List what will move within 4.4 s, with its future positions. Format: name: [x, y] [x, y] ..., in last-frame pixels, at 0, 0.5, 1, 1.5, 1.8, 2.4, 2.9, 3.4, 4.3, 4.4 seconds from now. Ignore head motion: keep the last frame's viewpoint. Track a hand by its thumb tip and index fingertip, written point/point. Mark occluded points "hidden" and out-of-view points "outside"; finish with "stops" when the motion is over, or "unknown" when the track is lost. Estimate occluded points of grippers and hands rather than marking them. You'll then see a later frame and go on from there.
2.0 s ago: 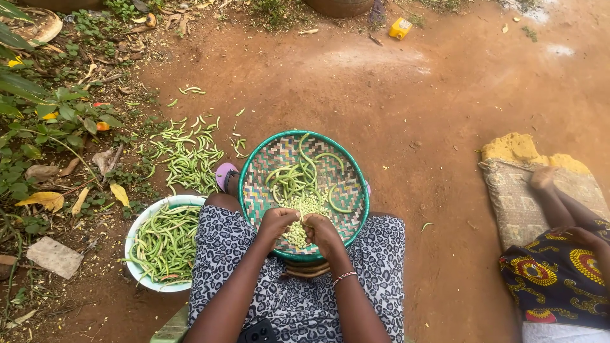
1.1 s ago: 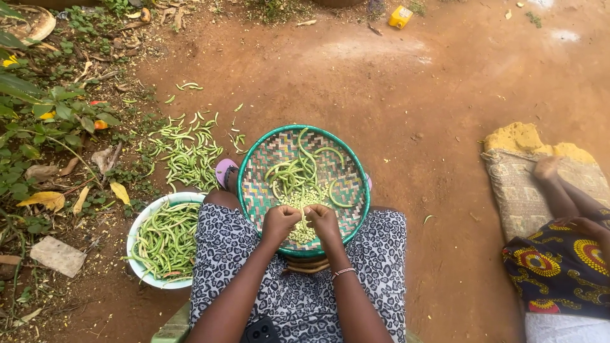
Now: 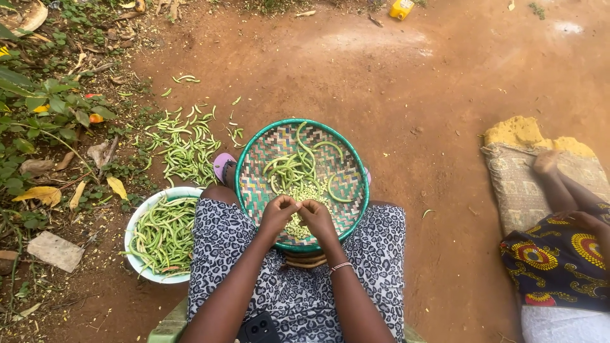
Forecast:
green bean pod: [298, 204] [288, 204] [282, 197] [281, 198] [286, 203] hidden hidden hidden hidden hidden
curved green bean pod: [331, 191] [331, 191] [331, 191] [331, 191] [331, 191] [331, 189] [326, 197] [318, 206] stops
left hand: [300, 202]/[298, 206] [291, 208]/[284, 200] [289, 202]/[281, 188] [286, 199]/[285, 189] [286, 201]/[285, 196] [221, 175]/[247, 168] [305, 211]/[303, 190] [301, 216]/[306, 210] [311, 209]/[315, 207] [300, 197]/[306, 196]
right hand: [295, 204]/[296, 207] [295, 212]/[296, 214] [294, 210]/[294, 208] [297, 207]/[296, 218] [296, 209]/[299, 211] [334, 199]/[335, 196] [330, 201]/[327, 199] [321, 204]/[314, 204] [322, 196]/[317, 203] [316, 203]/[313, 212]

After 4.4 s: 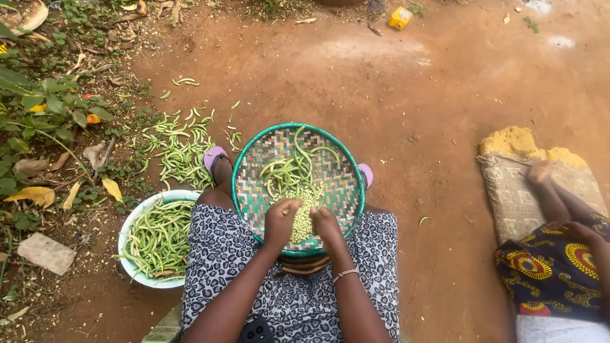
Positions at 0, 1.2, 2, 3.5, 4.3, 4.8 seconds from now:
curved green bean pod: [313, 211] [292, 213] [291, 214] [293, 211] [304, 212] [296, 216]
left hand: [297, 202]/[304, 201] [290, 204]/[292, 203] [294, 203]/[292, 203] [291, 204]/[292, 208] [303, 210]/[302, 211] [290, 207]/[294, 212]
right hand: [313, 208]/[310, 217] [293, 212]/[288, 212] [291, 217]/[292, 216] [300, 209]/[293, 214] [306, 206]/[307, 210] [301, 209]/[298, 212]

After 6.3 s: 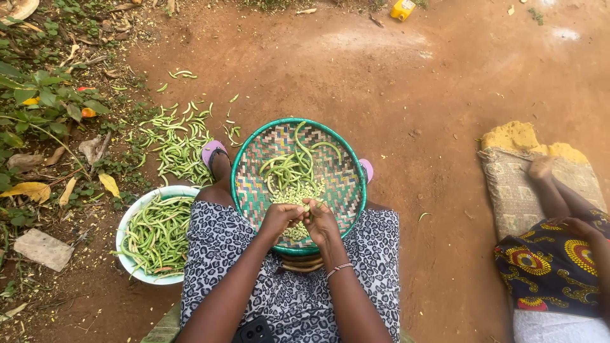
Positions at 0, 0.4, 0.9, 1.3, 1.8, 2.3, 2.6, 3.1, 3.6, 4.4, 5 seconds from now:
curved green bean pod: [306, 208] [304, 206] [305, 205] [313, 205] [305, 204] [303, 211] [305, 211] [305, 210] [306, 205] [304, 212] [296, 216]
left hand: [303, 209]/[305, 210] [299, 206]/[302, 210] [295, 203]/[298, 206] [275, 190]/[276, 189] [297, 201]/[296, 204] [297, 214]/[299, 216] [303, 218]/[298, 216] [301, 214]/[299, 213] [272, 190]/[276, 186] [303, 208]/[307, 219] [295, 204]/[298, 214]

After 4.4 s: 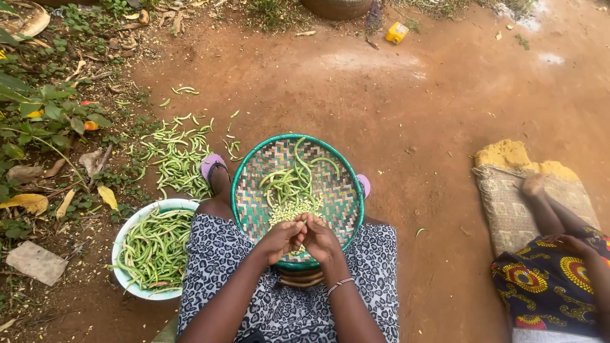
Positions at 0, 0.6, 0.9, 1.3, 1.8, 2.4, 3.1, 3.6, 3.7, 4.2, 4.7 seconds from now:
curved green bean pod: [303, 226] [295, 230] [225, 169] hidden hidden hidden hidden hidden hidden hidden hidden
long green bean pod: hidden hidden hidden [295, 192] [310, 229] [306, 232] [303, 230] [316, 219] [317, 219] [304, 229] [311, 230]
left hand: [302, 222]/[306, 233] [294, 217]/[297, 227] [253, 186]/[241, 185] [285, 213]/[279, 196] [304, 233]/[300, 247] [305, 228]/[307, 238] [299, 222]/[299, 234] [300, 229]/[300, 232] [299, 226]/[299, 231] [299, 223]/[300, 222] [278, 208]/[282, 206]
right hand: [307, 214]/[300, 216] [304, 215]/[294, 218] [296, 215]/[294, 214] [293, 192]/[295, 188] [315, 219]/[313, 220] [313, 220]/[307, 222] [310, 217]/[310, 226] [305, 215]/[306, 223] [305, 215]/[304, 221] [322, 215]/[314, 220] [323, 218]/[315, 222]

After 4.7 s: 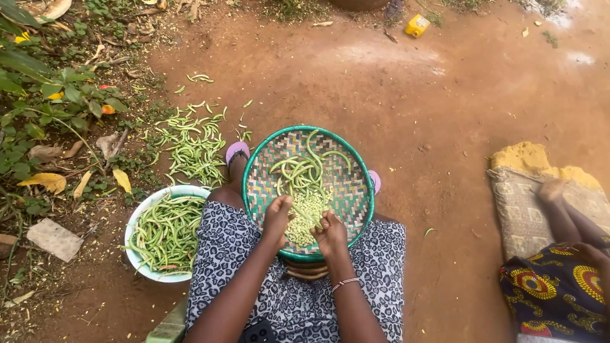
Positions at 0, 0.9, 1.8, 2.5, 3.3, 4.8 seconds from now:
long green bean pod: [321, 224] [314, 221] [316, 233] [306, 226] [314, 232] [313, 226]
left hand: [289, 200]/[293, 199] [304, 207]/[303, 206] [312, 221]/[313, 223] [299, 217]/[302, 220] [311, 220]/[308, 223] [315, 230]/[310, 233]
right hand: [333, 212]/[325, 217] [313, 212]/[314, 213] [321, 213]/[316, 221] [305, 216]/[305, 215] [316, 216]/[313, 220] [325, 211]/[324, 222]

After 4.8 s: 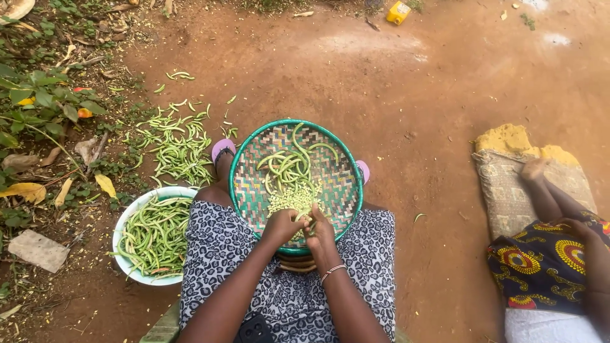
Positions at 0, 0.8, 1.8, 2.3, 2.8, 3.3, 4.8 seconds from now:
left hand: [306, 221]/[301, 224] [289, 203]/[293, 200] [296, 207]/[299, 207] [291, 208]/[291, 213] [287, 206]/[282, 206] [296, 211]/[302, 218] [298, 209]/[297, 209]
right hand: [315, 202]/[315, 213] [310, 200]/[309, 206] [302, 206]/[303, 208] [298, 210]/[295, 209] [320, 201]/[305, 201] [315, 202]/[310, 202] [296, 207]/[299, 205]

